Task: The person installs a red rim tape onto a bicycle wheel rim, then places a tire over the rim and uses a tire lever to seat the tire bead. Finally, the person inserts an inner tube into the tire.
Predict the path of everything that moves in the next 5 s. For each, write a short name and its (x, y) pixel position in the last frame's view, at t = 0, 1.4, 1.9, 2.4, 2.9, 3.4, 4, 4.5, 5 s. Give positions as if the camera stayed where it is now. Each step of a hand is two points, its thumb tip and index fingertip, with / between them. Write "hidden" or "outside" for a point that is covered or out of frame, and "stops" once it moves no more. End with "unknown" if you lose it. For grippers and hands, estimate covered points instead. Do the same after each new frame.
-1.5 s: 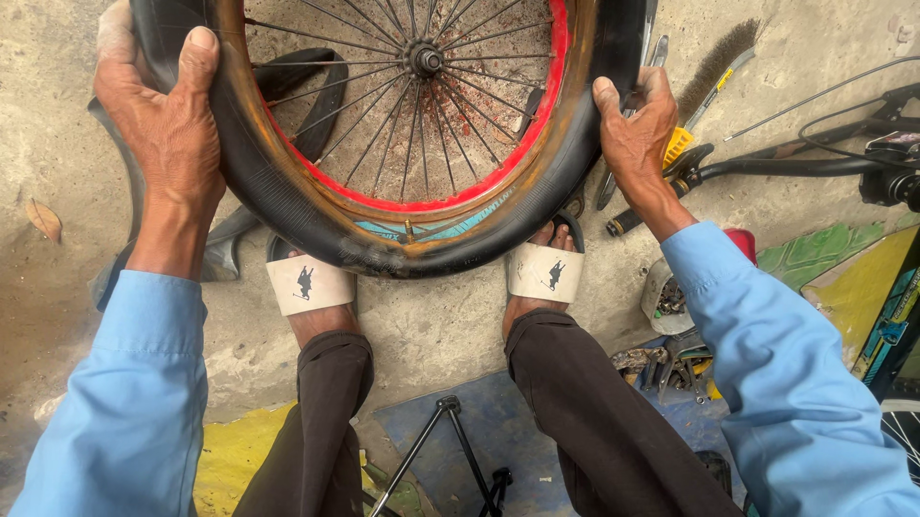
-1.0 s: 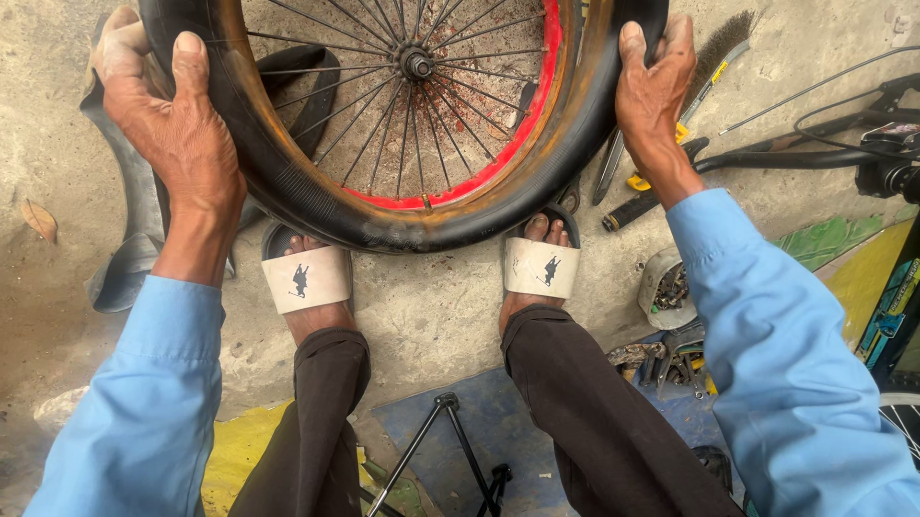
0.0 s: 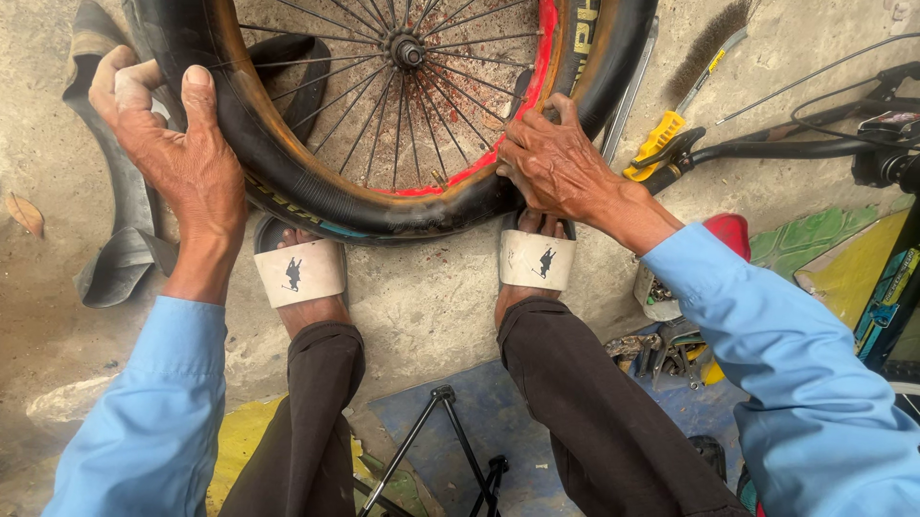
black inner tube with rust stains: (410, 218) (408, 216) (407, 204) (406, 193) (405, 189) (409, 172) (411, 174) (417, 171) (427, 189)
red-rimmed bicycle wheel with Phoenix tire: (407, 52) (407, 61) (407, 60) (409, 64) stops
left hand: (201, 80)/(184, 83) (434, 275)/(445, 245) (426, 264)/(433, 231) (421, 258)/(422, 213) (421, 260)/(424, 213) (410, 248)/(410, 202) (414, 254)/(416, 207) (415, 239)/(419, 206) (396, 242)/(412, 207)
right hand: (504, 172)/(506, 152) (494, 198)/(482, 171) (494, 187)/(482, 169) (495, 170)/(482, 156) (491, 167)/(489, 161) (500, 164)/(493, 153) (500, 180)/(488, 164) (495, 184)/(485, 169) (488, 186)/(477, 174)

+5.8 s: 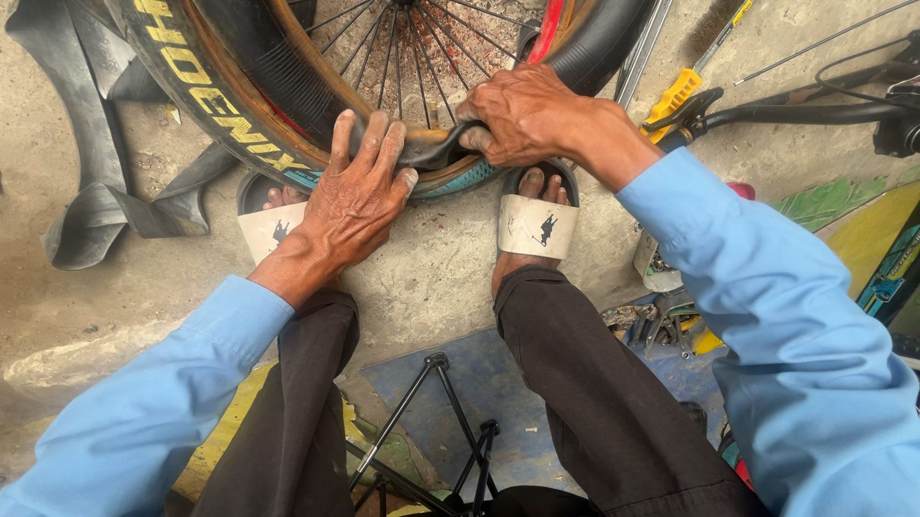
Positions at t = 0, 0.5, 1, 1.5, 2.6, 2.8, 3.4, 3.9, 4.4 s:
black inner tube with rust stains: (424, 148) (428, 152) (435, 151) (436, 155) (434, 165) (436, 164) (446, 166) (523, 118) (552, 98)
left hand: (385, 200)/(409, 172) (388, 202)/(402, 175) (385, 209)/(405, 178) (387, 214)/(410, 181) (387, 214)/(404, 181) (384, 214)/(407, 174) (390, 215)/(410, 185) (393, 210)/(399, 191) (391, 215)/(401, 188)
right hand: (473, 138)/(475, 134) (461, 140)/(460, 103) (523, 106)/(512, 82) (493, 130)/(499, 100) (477, 172)/(480, 165) (483, 175)/(482, 170) (489, 182)/(465, 149) (486, 184)/(471, 166) (485, 194)/(465, 174)

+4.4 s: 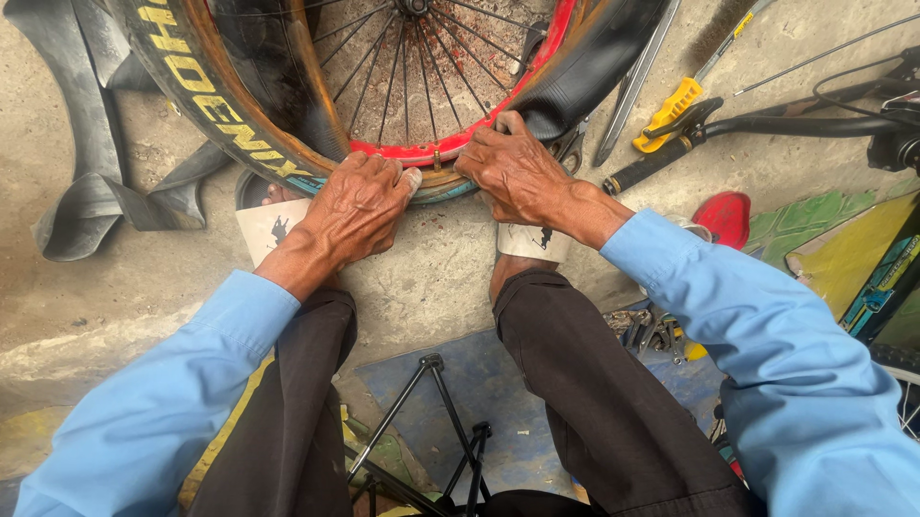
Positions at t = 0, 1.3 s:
left hand: (390, 212)/(400, 185) (421, 202)/(385, 151)

